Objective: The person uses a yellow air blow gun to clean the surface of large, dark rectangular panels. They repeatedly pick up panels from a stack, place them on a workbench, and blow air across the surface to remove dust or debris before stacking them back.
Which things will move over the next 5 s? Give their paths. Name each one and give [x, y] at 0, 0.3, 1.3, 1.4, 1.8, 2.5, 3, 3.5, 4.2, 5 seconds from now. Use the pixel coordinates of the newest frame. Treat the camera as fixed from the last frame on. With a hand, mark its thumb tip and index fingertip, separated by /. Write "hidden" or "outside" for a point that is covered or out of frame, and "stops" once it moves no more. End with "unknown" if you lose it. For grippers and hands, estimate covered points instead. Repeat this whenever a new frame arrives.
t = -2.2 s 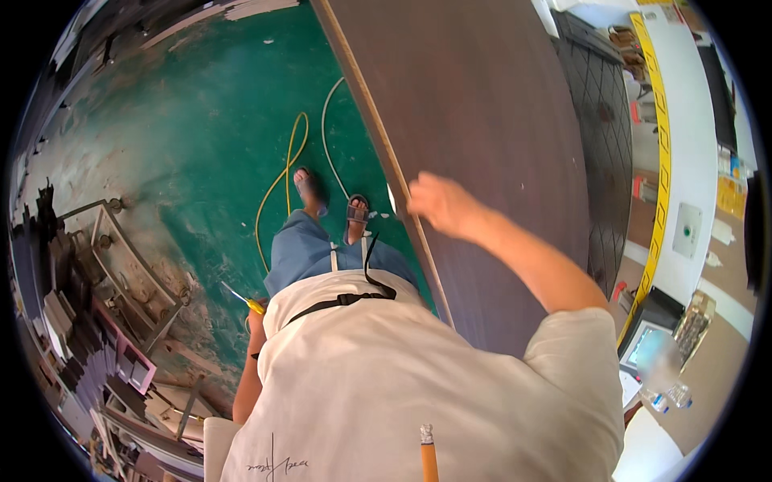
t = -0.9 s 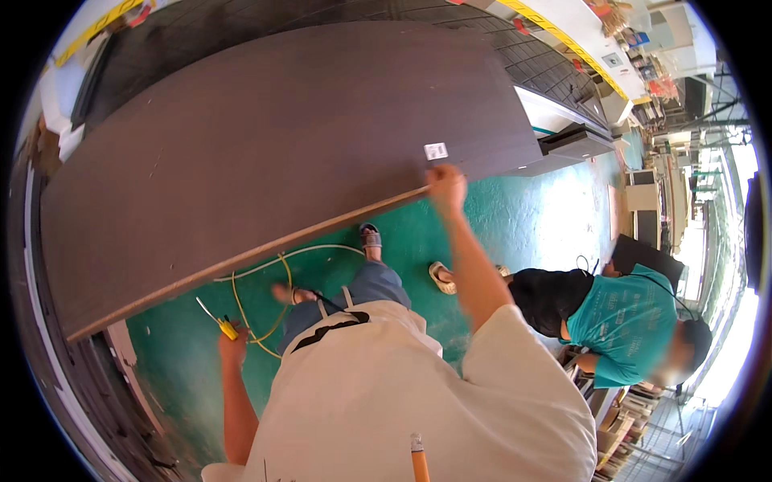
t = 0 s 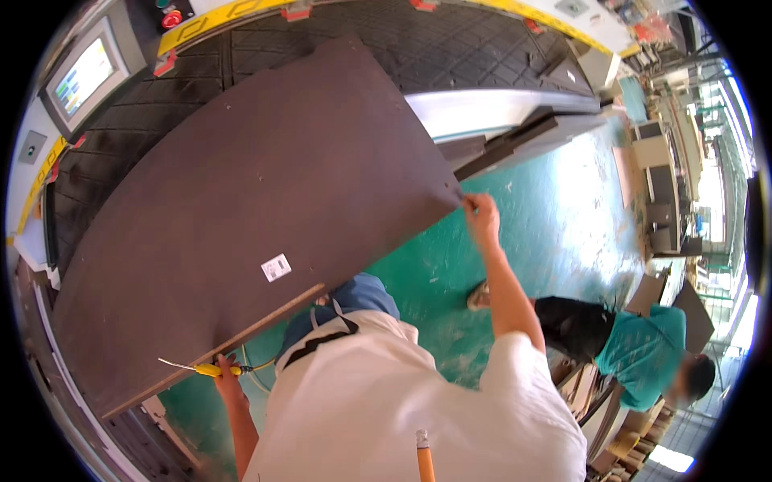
yellow air blow gun with hose: [209, 370] [210, 366] [226, 374] [225, 373] [224, 361] [231, 373] [231, 375] [236, 374] [234, 374] [167, 404]
small flat metal scraper blade: [458, 195] [434, 181] [356, 56] [382, 89] [473, 231] [318, 53] hidden hidden [327, 57] [203, 118]
left hand: [222, 355]/[226, 356] [219, 349]/[231, 354] [241, 357]/[248, 360] [240, 356]/[248, 359] [243, 347]/[251, 351] [246, 358]/[251, 362] [249, 362]/[252, 366] [252, 360]/[255, 365] [249, 364]/[249, 369] [177, 396]/[183, 400]
right hand: [467, 202]/[468, 200] [445, 180]/[442, 176] [369, 70]/[367, 70] [393, 99]/[392, 98] [478, 229]/[474, 225] [325, 53]/[329, 52] [356, 43]/[359, 44] [338, 46]/[340, 49] [334, 50]/[337, 52] [213, 113]/[214, 113]

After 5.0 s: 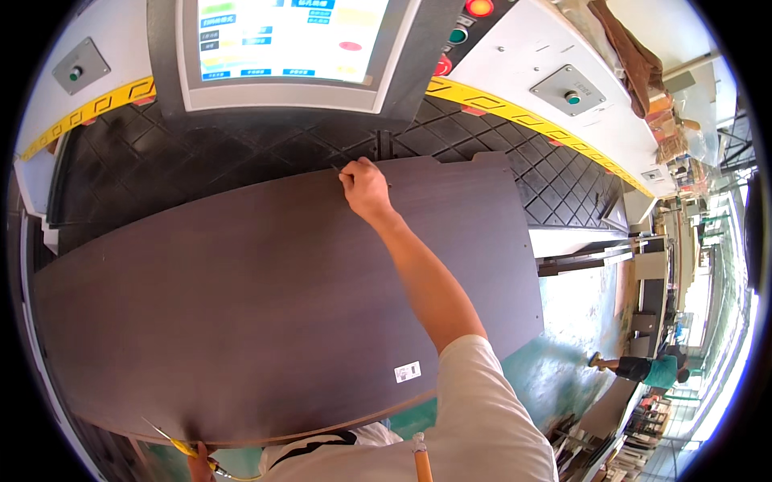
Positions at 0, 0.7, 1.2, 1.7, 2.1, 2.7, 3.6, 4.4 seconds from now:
yellow air blow gun with hose: [183, 447] [190, 452] [154, 454] [114, 432] [125, 370] [64, 389] [71, 407] [62, 393]
small flat metal scraper blade: [338, 170] hidden hidden [124, 243] [177, 279] [190, 307] outside hidden
left hand: [198, 441]/[202, 444] [205, 445]/[208, 445] [166, 451]/[164, 446] [120, 436]/[125, 442] [125, 383]/[128, 390] [72, 395]/[80, 405] [78, 413]/[87, 413] [70, 406]/[68, 402]
right hand: [353, 170]/[354, 171] [312, 175]/[313, 180] [283, 179]/[282, 179] [122, 251]/[128, 248] [173, 280]/[178, 278] [185, 306]/[190, 303] outside [62, 394]/[68, 396]

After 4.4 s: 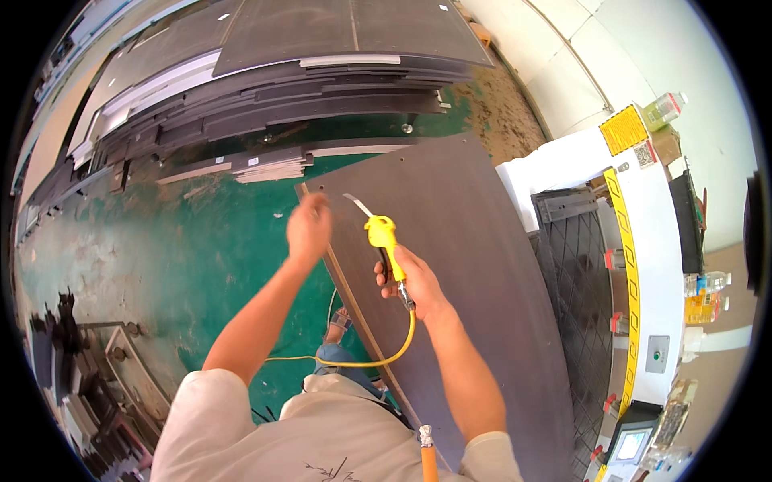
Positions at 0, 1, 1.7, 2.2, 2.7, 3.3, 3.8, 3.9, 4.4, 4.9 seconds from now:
yellow air blow gun with hose: [382, 235] [458, 449] outside outside outside outside outside outside outside outside
large dark brown wooden panel: [464, 313] [464, 313] [464, 313] [464, 313] [464, 313] [464, 313] [464, 313] [464, 313] [516, 458] outside
left hand: [327, 211]/[327, 202] [415, 293]/[424, 271] unknown
right hand: [396, 250]/[380, 249] [474, 458]/[463, 450] outside outside outside outside outside outside outside outside

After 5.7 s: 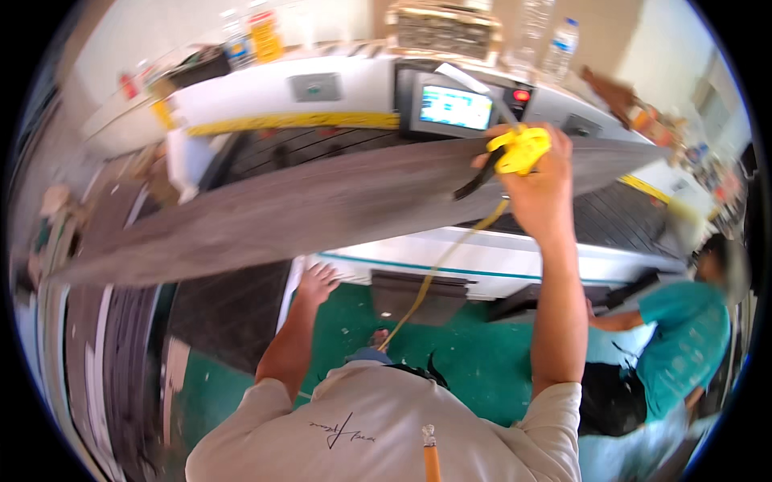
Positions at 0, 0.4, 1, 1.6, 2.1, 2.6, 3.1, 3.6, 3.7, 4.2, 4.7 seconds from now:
yellow air blow gun with hose: [519, 149] [479, 150] [536, 101] [463, 206] [446, 230] [472, 226] [461, 324] [379, 360] [343, 360] [205, 344] [191, 299]
large dark brown wooden panel: [350, 199] [468, 179] [455, 214] [394, 321] [381, 336] [382, 339] [381, 303] [335, 302] stops
left hand: [303, 261]/[323, 262] [291, 243]/[302, 241] [300, 309]/[314, 307] [322, 433]/[339, 421] [324, 438]/[339, 429] [328, 417]/[337, 411] [329, 387]/[308, 390] [273, 366]/[257, 356] [236, 362]/[220, 353] [151, 344]/[147, 340] [169, 309]/[157, 306]
right hand: [492, 162]/[491, 141] [480, 167]/[497, 147] [535, 135]/[554, 129] [460, 222]/[468, 219] [441, 243]/[452, 237] [469, 233]/[459, 232] [461, 341]/[460, 346] [384, 367]/[383, 369] [348, 365]/[348, 368] [205, 351]/[211, 352] [190, 293]/[196, 296]

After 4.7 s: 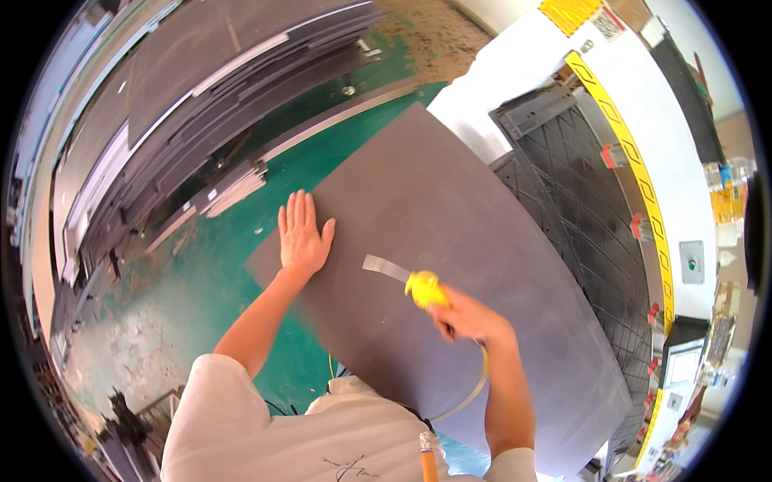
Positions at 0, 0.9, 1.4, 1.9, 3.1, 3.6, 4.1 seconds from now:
yellow air blow gun with hose: [426, 290] [486, 361] [501, 419] [465, 456] [584, 407] [576, 430] [523, 480]
left hand: [330, 221]/[305, 195] [468, 165]/[466, 138] [458, 347]/[480, 330] [398, 334]/[405, 310] [575, 311]/[582, 287] [594, 344]/[606, 329] [561, 417]/[577, 406]
right hand: [438, 290]/[437, 291] [489, 372]/[483, 373] [494, 426]/[490, 420] [460, 467]/[461, 454] [581, 407]/[576, 408] [572, 434]/[567, 434] outside

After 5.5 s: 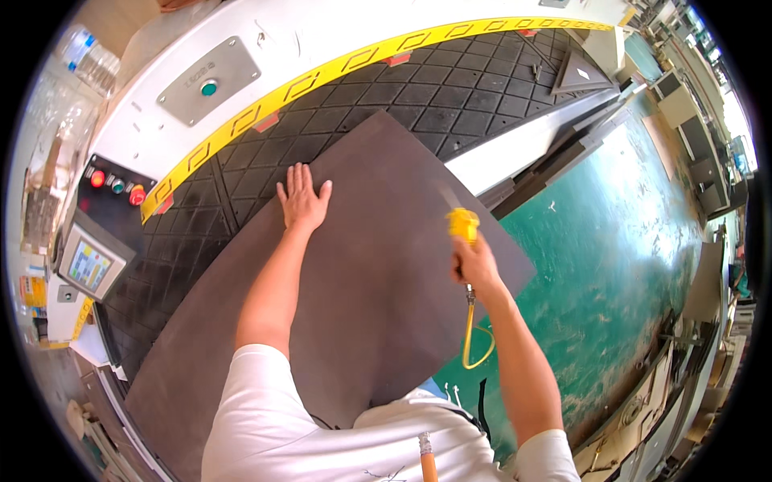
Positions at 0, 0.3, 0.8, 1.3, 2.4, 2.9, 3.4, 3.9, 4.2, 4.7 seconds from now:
yellow air blow gun with hose: [463, 227] [430, 198] [458, 224] [304, 331] [253, 466] [242, 466] [231, 475] outside stops
small flat metal scraper blade: hidden hidden hidden hidden [45, 280] [170, 439] [275, 466] [262, 471] [257, 474] outside
left hand: [327, 184]/[303, 165] [381, 137]/[365, 114] [400, 143]/[392, 125] [356, 377]/[353, 354] [255, 460]/[264, 464] [243, 460]/[256, 463] [235, 469]/[243, 470] [203, 478]/[208, 479] stops
right hand: [457, 237]/[457, 239] [426, 210]/[427, 215] [456, 236]/[454, 240] [315, 357]/[303, 341] [42, 279]/[42, 272] [151, 427]/[149, 422] [266, 459]/[273, 459] [262, 474]/[270, 473] [258, 478]/[262, 474] [231, 481]/[233, 480]

